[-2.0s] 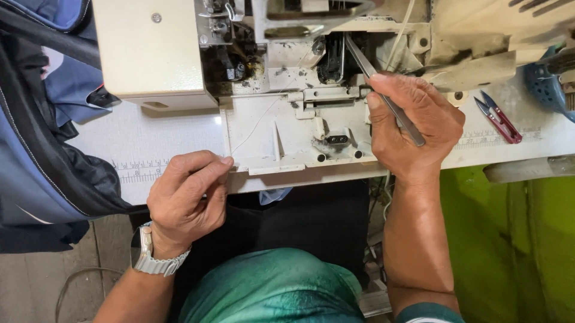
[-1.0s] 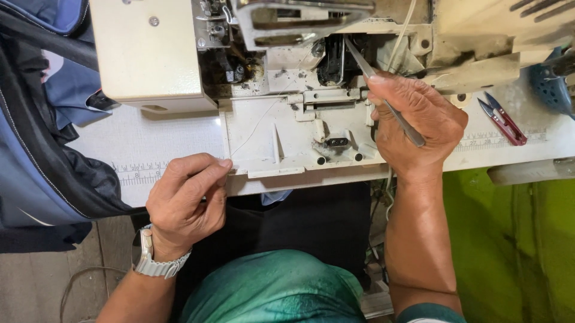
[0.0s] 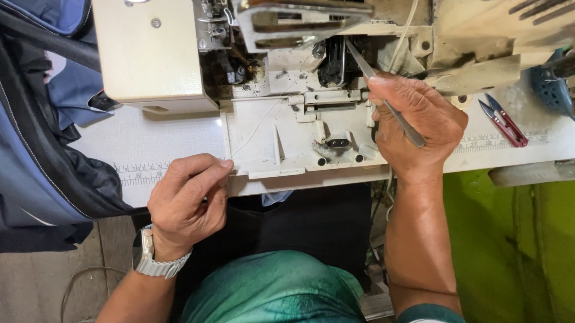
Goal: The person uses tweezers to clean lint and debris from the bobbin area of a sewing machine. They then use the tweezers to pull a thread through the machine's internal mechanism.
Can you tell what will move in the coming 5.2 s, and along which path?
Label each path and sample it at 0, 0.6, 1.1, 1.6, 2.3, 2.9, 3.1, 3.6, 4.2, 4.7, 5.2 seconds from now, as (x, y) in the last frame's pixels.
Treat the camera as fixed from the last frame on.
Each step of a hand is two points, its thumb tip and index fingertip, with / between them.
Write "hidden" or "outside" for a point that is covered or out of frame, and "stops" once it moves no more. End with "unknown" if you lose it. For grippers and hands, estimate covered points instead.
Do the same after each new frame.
left hand: (216, 171)/(227, 163) (216, 172)/(227, 162) (220, 169)/(226, 159) (302, 92)/(284, 85) (291, 92)/(282, 86) (298, 86)/(284, 87) stops
right hand: (371, 91)/(381, 84) (370, 95)/(381, 82) (377, 87)/(377, 81) (373, 93)/(381, 83) (374, 88)/(380, 84) (378, 88)/(379, 85) (378, 90)/(381, 85) (375, 94)/(383, 89) (385, 85)/(379, 84) (372, 91)/(382, 86) (386, 87)/(380, 86)

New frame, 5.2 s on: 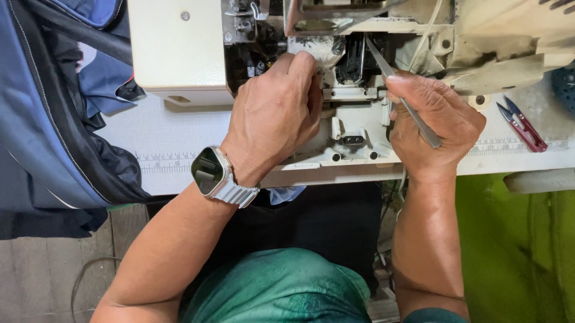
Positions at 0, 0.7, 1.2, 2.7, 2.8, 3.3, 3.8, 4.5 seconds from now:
metal tweezers: (401, 95) (400, 96) (401, 96) (401, 93) (401, 93) (404, 95) (403, 95) (416, 104)
left hand: (315, 84)/(303, 80) (315, 84)/(302, 81) (316, 82)/(303, 79) (317, 83)/(308, 74) (317, 83)/(309, 72) stops
right hand: (402, 83)/(396, 82) (397, 85)/(398, 83) (401, 83)/(398, 83) (409, 81)/(396, 80) (404, 81)/(397, 81) (406, 82)/(401, 80) (395, 86)/(402, 82) (405, 108)/(418, 92)

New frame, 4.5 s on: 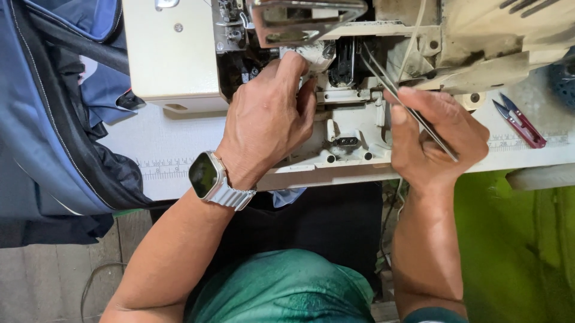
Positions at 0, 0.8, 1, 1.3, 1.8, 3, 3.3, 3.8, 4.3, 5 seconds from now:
metal tweezers: (406, 105) (388, 183) (380, 180) (400, 106) (404, 76) (418, 78) (417, 93) (398, 99) (400, 116) (392, 147)
thin white thread: hidden hidden hidden hidden (253, 140) (357, 55) (367, 54) (349, 64) (337, 69) (334, 57)
left hand: (306, 87)/(301, 75) (362, 186)/(371, 124) (358, 176)/(365, 142) (259, 160)/(254, 136) (215, 159)/(211, 138) (214, 160)/(209, 139) (220, 158)/(217, 140) (267, 150)/(273, 140) (306, 112)/(328, 80) (306, 85)/(315, 87)
right hand: (395, 109)/(407, 93) (402, 225)/(400, 194) (365, 182)/(372, 168) (405, 118)/(405, 103) (399, 77)/(397, 61) (454, 91)/(417, 73) (429, 98)/(412, 88) (408, 103)/(398, 96) (407, 117)/(405, 107) (363, 128)/(377, 105)

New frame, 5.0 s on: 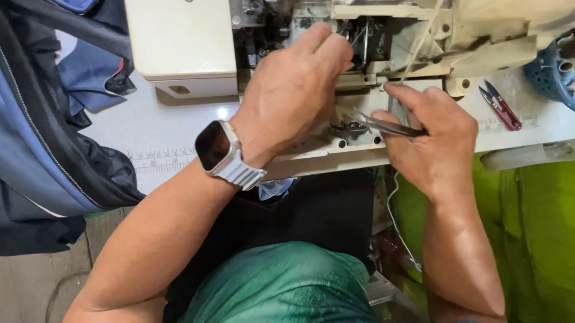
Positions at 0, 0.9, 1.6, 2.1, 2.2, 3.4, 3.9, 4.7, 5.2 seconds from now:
metal tweezers: (402, 130) (425, 157) (423, 98) (392, 154) (420, 147) (422, 65) (415, 58) (413, 79) (420, 75)
thin white thread: (358, 35) (361, 38) (358, 40) (359, 43) (362, 44) (372, 40) (374, 32) (362, 42) (360, 42)
left hand: (322, 66)/(334, 68) (342, 61)/(343, 64) (335, 67)/(337, 66) (359, 108)/(364, 112) (361, 107)/(367, 104) (349, 55)/(362, 49) (340, 43)/(363, 27) (331, 49)/(339, 52) (330, 65)/(332, 73)
right hand: (374, 112)/(386, 89) (402, 146)/(398, 145) (400, 86)/(401, 105) (370, 141)/(370, 141) (384, 156)/(392, 132) (422, 69)/(418, 65) (414, 63)/(412, 62) (414, 90)/(420, 68) (419, 89)/(431, 68)

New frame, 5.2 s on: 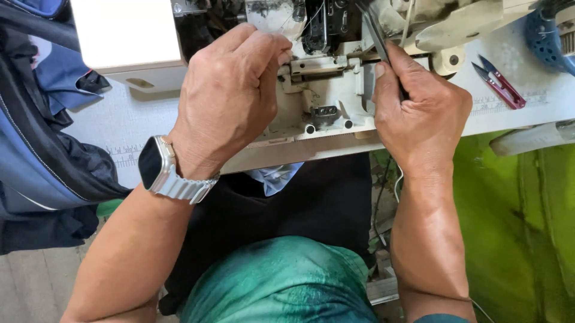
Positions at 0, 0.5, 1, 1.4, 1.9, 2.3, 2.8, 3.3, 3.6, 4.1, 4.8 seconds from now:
metal tweezers: (384, 52) (381, 53) (376, 45) (376, 46) (378, 40) (373, 47) (373, 46) (377, 40) stops
left hand: (276, 46)/(281, 55) (281, 44)/(291, 47) (278, 45)/(285, 49) (277, 43)/(291, 43) (292, 57)/(305, 53) (291, 57)/(303, 52) (285, 54)/(296, 53) (280, 50)/(294, 51) (281, 51)/(293, 50) (287, 52)/(293, 50) (241, 72)/(280, 74)
right hand: (383, 67)/(395, 43) (382, 65)/(384, 42) (382, 60)/(385, 39) (385, 57)/(382, 37) (390, 54)/(382, 35) (383, 62)/(377, 45) (388, 64)/(378, 44) (389, 52)/(378, 38) (389, 50)/(378, 34) (387, 54)/(379, 32) (384, 54)/(378, 33)

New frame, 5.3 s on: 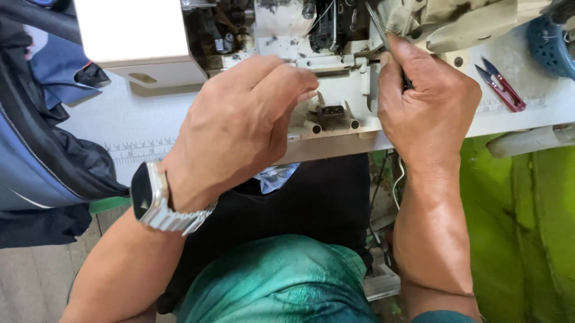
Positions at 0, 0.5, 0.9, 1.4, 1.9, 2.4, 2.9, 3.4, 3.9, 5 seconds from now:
metal tweezers: (385, 43) (384, 44) (387, 44) (388, 46) (378, 46) (368, 32) (399, 50) (392, 50) (385, 40) (388, 53)
thin white thread: (318, 22) (313, 23) (311, 22) (315, 16) (321, 13) (321, 6) (325, 13) (330, 16) (325, 16) (325, 17)
left hand: (286, 84)/(305, 91) (282, 69)/(272, 74) (284, 50)/(264, 67) (278, 11)/(286, 25) (280, 2)/(289, 8) (283, 17)/(287, 28) (283, 11)/(295, 16) (291, 17)/(292, 23) (289, 15)/(294, 22) outside/(294, 6)
right hand: (394, 57)/(390, 35) (393, 54)/(391, 32) (394, 56)/(393, 35) (396, 61)/(394, 37) (389, 60)/(386, 41) (374, 40)/(373, 21) (404, 66)/(406, 42) (395, 60)/(396, 44) (396, 56)/(391, 37) (393, 63)/(386, 45)

